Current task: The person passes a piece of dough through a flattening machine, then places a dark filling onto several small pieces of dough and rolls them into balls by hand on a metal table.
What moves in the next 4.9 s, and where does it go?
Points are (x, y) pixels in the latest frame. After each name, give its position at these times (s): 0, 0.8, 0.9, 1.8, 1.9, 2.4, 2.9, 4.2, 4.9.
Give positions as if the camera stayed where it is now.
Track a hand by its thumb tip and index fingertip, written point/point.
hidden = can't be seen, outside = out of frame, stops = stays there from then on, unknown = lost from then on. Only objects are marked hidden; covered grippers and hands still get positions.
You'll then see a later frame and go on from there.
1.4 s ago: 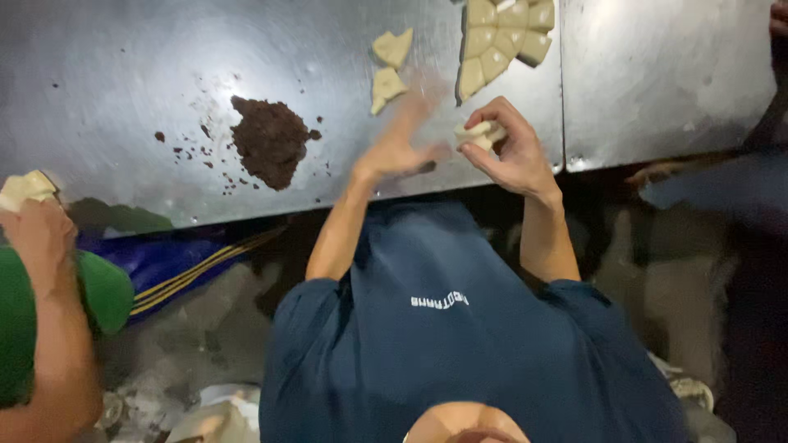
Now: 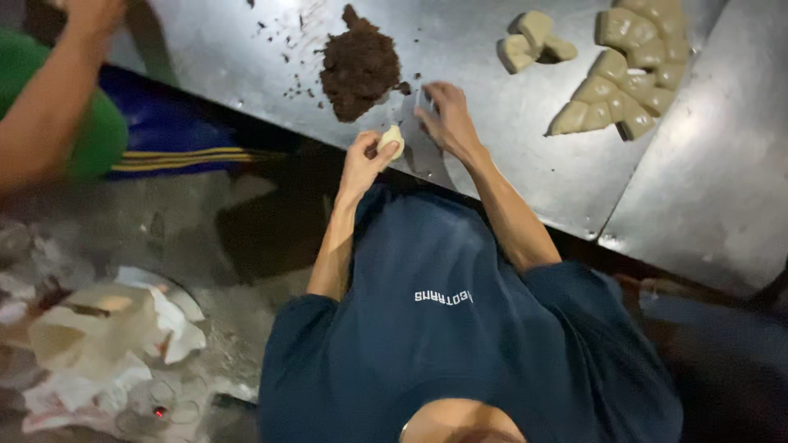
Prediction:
small pale dough piece: (390, 143) (348, 115) (350, 110) (456, 116) (465, 113) (449, 89) (461, 85) (515, 119) (552, 118)
left hand: (396, 144)/(392, 143) (338, 116)/(346, 112) (339, 109)/(349, 107) (451, 114)/(458, 103) (455, 117)/(459, 99) (425, 88)/(451, 85) (455, 85)/(455, 76) (441, 99)/(443, 87) (532, 37)/(521, 19)
right hand: (419, 114)/(425, 88) (407, 70)/(408, 59) (416, 66)/(417, 56) (463, 126)/(465, 96) (465, 123)/(471, 98) (466, 89)/(469, 70) (469, 94)/(473, 70) (530, 109)/(537, 105) (552, 126)/(553, 111)

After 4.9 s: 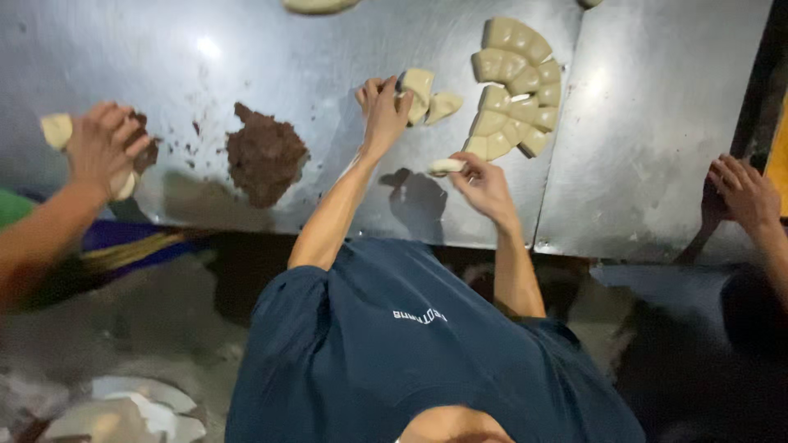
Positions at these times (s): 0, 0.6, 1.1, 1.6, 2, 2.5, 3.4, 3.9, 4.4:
small pale dough piece: (416, 85) (398, 150) (286, 219) (261, 201) (306, 157) (351, 155) (353, 165) (406, 175) (394, 175)
left hand: (411, 94)/(397, 80) (394, 156)/(394, 138) (284, 221)/(286, 214) (250, 204)/(261, 194) (307, 161)/(318, 151) (342, 164)/(340, 144) (338, 164)/(339, 157) (357, 173)/(356, 159) (337, 150)/(337, 140)
right hand: (448, 174)/(446, 159) (402, 163)/(402, 143) (277, 168)/(258, 143) (292, 124)/(288, 117) (321, 170)/(309, 149) (344, 167)/(338, 149) (344, 182)/(345, 161) (406, 177)/(408, 175) (383, 138)/(385, 124)

